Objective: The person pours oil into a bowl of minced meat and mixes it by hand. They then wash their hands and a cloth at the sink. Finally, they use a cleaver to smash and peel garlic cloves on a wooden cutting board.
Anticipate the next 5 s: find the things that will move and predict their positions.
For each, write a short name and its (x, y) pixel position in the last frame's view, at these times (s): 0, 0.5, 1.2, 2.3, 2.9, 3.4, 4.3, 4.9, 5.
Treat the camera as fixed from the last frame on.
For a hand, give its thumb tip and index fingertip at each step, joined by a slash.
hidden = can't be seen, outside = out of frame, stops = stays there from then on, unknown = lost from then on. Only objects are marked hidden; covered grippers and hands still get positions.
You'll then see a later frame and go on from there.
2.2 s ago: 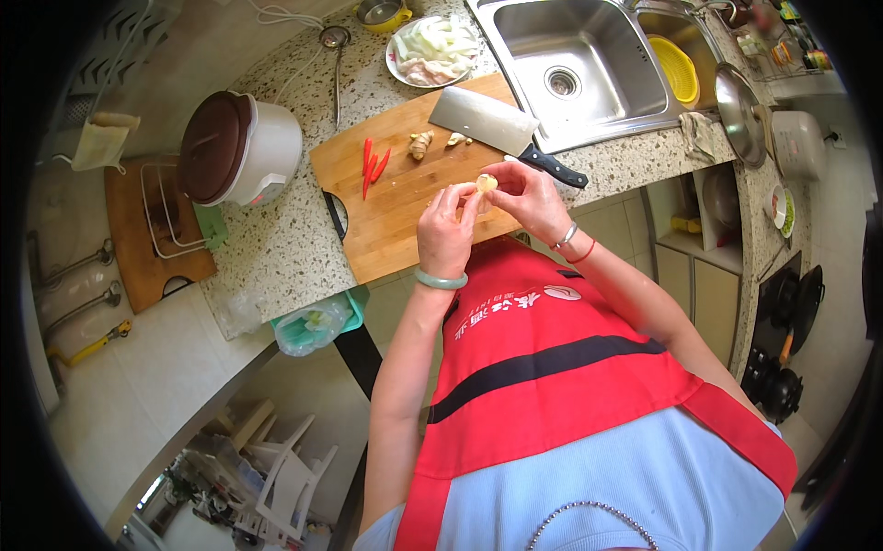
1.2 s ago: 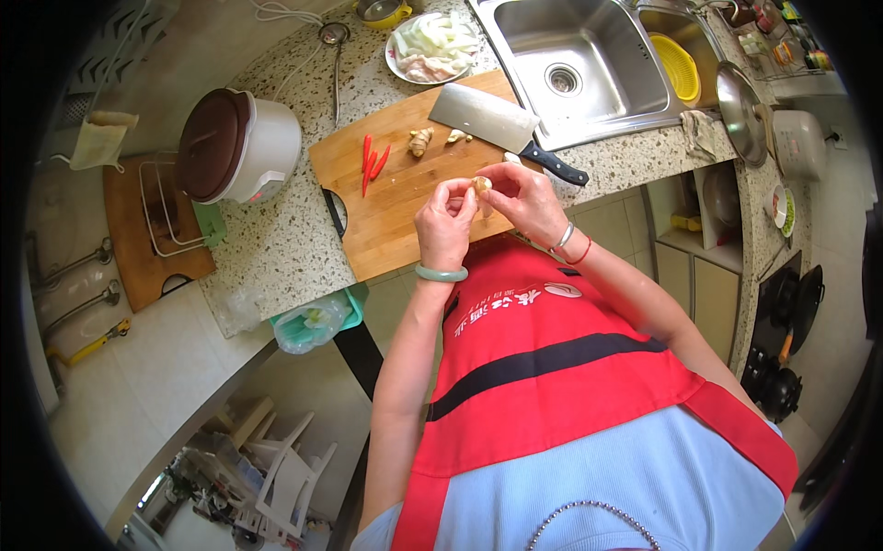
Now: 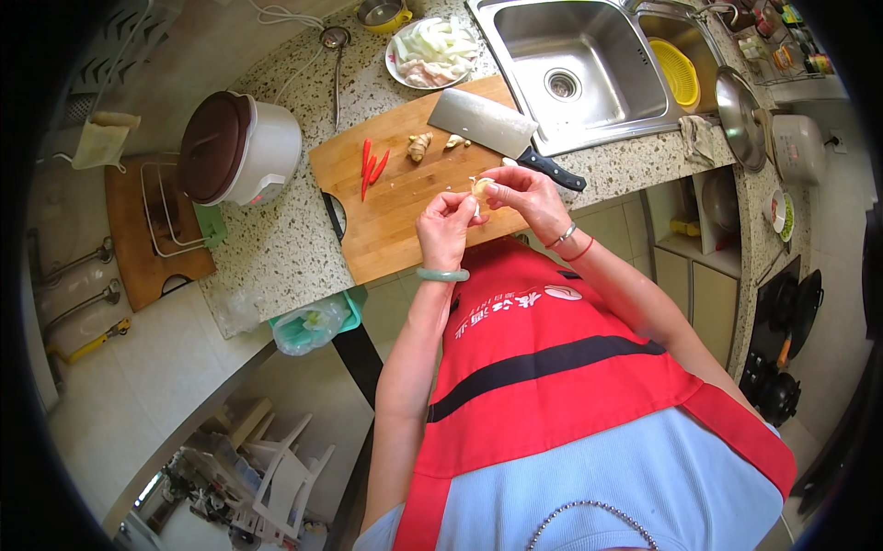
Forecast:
garlic clove: (508, 163) (508, 163) (508, 163) (510, 166) (492, 176) (484, 188) (475, 187) stops
garlic peels: (475, 209) (468, 202) (458, 191) (449, 214) hidden hidden (445, 204) stops
left hand: (470, 196)/(472, 195) (472, 198)/(470, 196) (455, 193)/(453, 189) (444, 200)/(453, 189) (466, 190)/(468, 187) (474, 188)/(475, 189) (466, 187)/(466, 186) stops
right hand: (490, 187)/(483, 178) (482, 194)/(481, 189) (493, 186)/(482, 176) (508, 173)/(511, 168) (489, 186)/(502, 175) (482, 195)/(496, 182) (485, 181)/(475, 182) (479, 193)/(479, 182) (479, 194)/(478, 182)

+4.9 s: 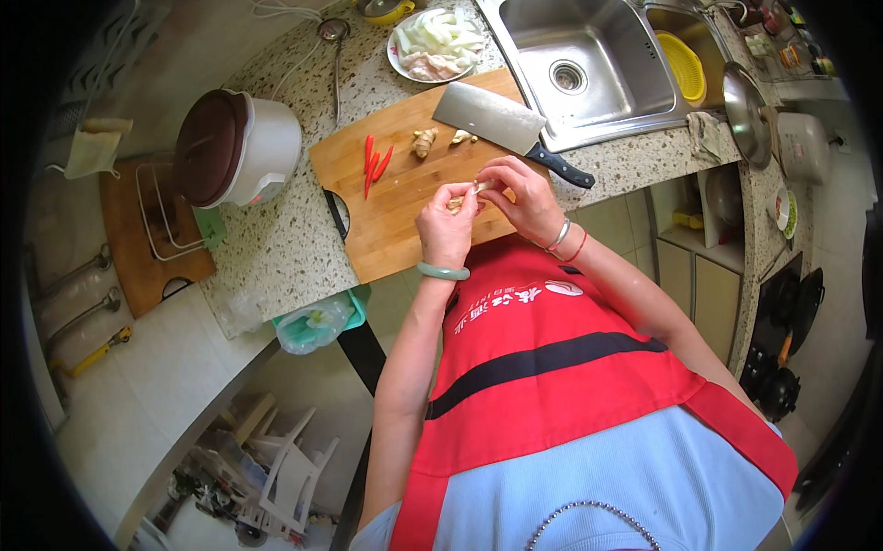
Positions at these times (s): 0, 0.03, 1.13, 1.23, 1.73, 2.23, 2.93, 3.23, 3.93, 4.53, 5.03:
garlic clove: (479, 187) (479, 188) (476, 196) (479, 190) (486, 193) (482, 183) (479, 184) (478, 184) (478, 173) (478, 164) (478, 164)
garlic peels: (454, 205) (455, 205) (455, 210) (456, 207) (453, 200) (453, 207) (458, 203) (457, 202) (450, 202) (452, 244) (345, 332)
left hand: (473, 189)/(473, 188) (473, 190)/(473, 189) (466, 200)/(466, 199) (461, 200)/(462, 199) (454, 192)/(457, 183) (473, 190)/(472, 188) (475, 190)/(471, 193) (463, 188)/(466, 191) (442, 185)/(440, 191) (438, 224)/(447, 217) (328, 324)/(328, 323)
right hand: (487, 192)/(486, 180) (487, 192)/(486, 181) (485, 185)/(471, 185) (494, 181)/(479, 182) (484, 197)/(477, 185) (483, 192)/(475, 174) (485, 197)/(478, 180) (488, 184)/(475, 176) (488, 183)/(490, 174) (468, 194)/(457, 197) (332, 307)/(333, 316)

